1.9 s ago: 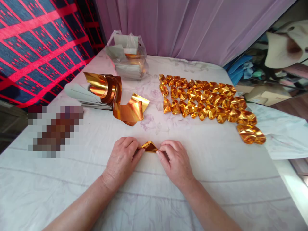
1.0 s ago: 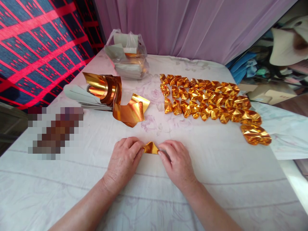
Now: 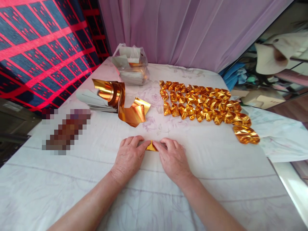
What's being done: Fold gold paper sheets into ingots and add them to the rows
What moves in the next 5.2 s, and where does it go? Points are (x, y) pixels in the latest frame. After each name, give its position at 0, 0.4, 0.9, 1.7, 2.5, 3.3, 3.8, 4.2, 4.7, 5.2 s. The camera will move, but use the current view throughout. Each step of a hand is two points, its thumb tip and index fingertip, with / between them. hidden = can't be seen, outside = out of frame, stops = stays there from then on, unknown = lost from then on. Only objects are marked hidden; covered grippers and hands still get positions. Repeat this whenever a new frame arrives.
left hand: (143, 148)/(150, 142) (143, 147)/(149, 142) (144, 147)/(150, 142) (144, 146)/(150, 142) (139, 145)/(140, 146) (140, 146)/(145, 145) stops
right hand: (160, 149)/(152, 142) (160, 150)/(152, 142) (168, 158)/(157, 149) (156, 139)/(151, 137) (150, 142)/(150, 141) (154, 147)/(153, 145) (163, 148)/(160, 150) (159, 151)/(157, 147) (159, 149)/(155, 146) (161, 149)/(155, 147)

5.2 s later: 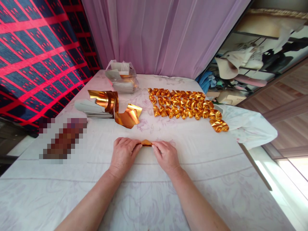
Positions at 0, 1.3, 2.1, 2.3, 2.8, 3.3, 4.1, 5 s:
gold paper ingot: (146, 143) (146, 144) (146, 146) (146, 147) (146, 149) (146, 150) stops
left hand: (140, 144)/(140, 144) (139, 145)/(140, 145) (139, 145)/(138, 150) (139, 146)/(137, 150) (138, 146)/(137, 152) (138, 148)/(137, 153) (139, 150)/(138, 155) (139, 150)/(138, 156)
right hand: (155, 145)/(150, 144) (156, 147)/(153, 148) (155, 147)/(153, 150) (155, 147)/(153, 151) (154, 149)/(153, 154) (155, 149)/(153, 154) (155, 148)/(152, 152) (155, 149)/(151, 152)

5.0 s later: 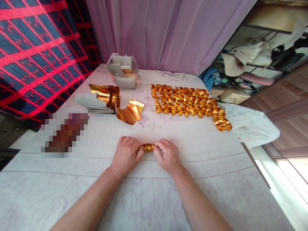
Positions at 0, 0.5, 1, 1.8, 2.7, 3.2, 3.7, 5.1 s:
right hand: (156, 146)/(153, 149) (156, 149)/(155, 156) (157, 147)/(155, 153) (155, 150)/(156, 158) (155, 146)/(150, 141) (154, 148)/(148, 149) (156, 146)/(152, 149) (157, 148)/(159, 157)

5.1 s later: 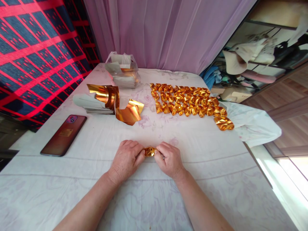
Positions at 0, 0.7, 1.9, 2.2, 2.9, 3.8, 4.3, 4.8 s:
gold paper ingot: (150, 152) (150, 154) (149, 154) (150, 154) (149, 149) (149, 146) (152, 141) (210, 122)
left hand: (143, 151)/(141, 157) (143, 152)/(140, 160) (144, 151)/(139, 162) (144, 151)/(140, 161) (142, 149)/(141, 154) (141, 147)/(140, 153) (140, 143)/(138, 146) (138, 141)/(136, 147)
right hand: (158, 150)/(160, 159) (157, 151)/(160, 160) (156, 152)/(161, 160) (156, 153)/(163, 162) (156, 150)/(158, 158) (158, 147)/(157, 153) (162, 144)/(161, 149) (212, 127)/(209, 131)

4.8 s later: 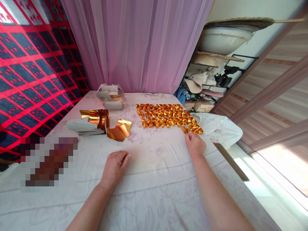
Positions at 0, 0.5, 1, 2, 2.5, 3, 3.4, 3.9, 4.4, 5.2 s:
gold paper sheet with white back: (117, 132) (117, 132) (117, 132) (117, 132) (117, 132) (117, 132) (121, 129) (145, 152) (147, 157) (144, 158)
left hand: (129, 155)/(128, 161) (130, 155)/(128, 161) (130, 155)/(128, 160) (130, 154)/(127, 162) (126, 152)/(125, 158) (110, 135)/(104, 136) (111, 130)/(111, 132) (144, 166)/(148, 164) (141, 173)/(145, 172) (139, 174)/(145, 167)
right hand: (188, 134)/(188, 137) (190, 134)/(190, 136) (189, 134)/(189, 135) (189, 135)/(189, 138) (184, 141)/(183, 144) (181, 143)/(181, 147) (181, 142)/(181, 148) (177, 145)/(176, 150) (153, 141)/(151, 139) (150, 156)/(146, 157)

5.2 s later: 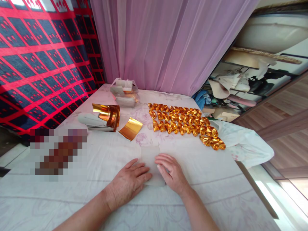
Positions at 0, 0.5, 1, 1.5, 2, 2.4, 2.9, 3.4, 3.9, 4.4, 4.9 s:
left hand: (144, 183)/(152, 177) (145, 174)/(150, 172) (144, 173)/(149, 155) (157, 194)/(162, 170) (156, 196)/(159, 167) (162, 182)/(157, 162) (158, 183)/(158, 162) (162, 182)/(159, 161) (159, 183)/(158, 162) (156, 179)/(159, 160) (157, 179)/(158, 160)
right hand: (159, 166)/(154, 165) (160, 177)/(157, 166) (164, 162)/(163, 168) (164, 161)/(162, 166) (163, 160)/(162, 164) (163, 159)/(163, 164) (163, 158)/(164, 164) stops

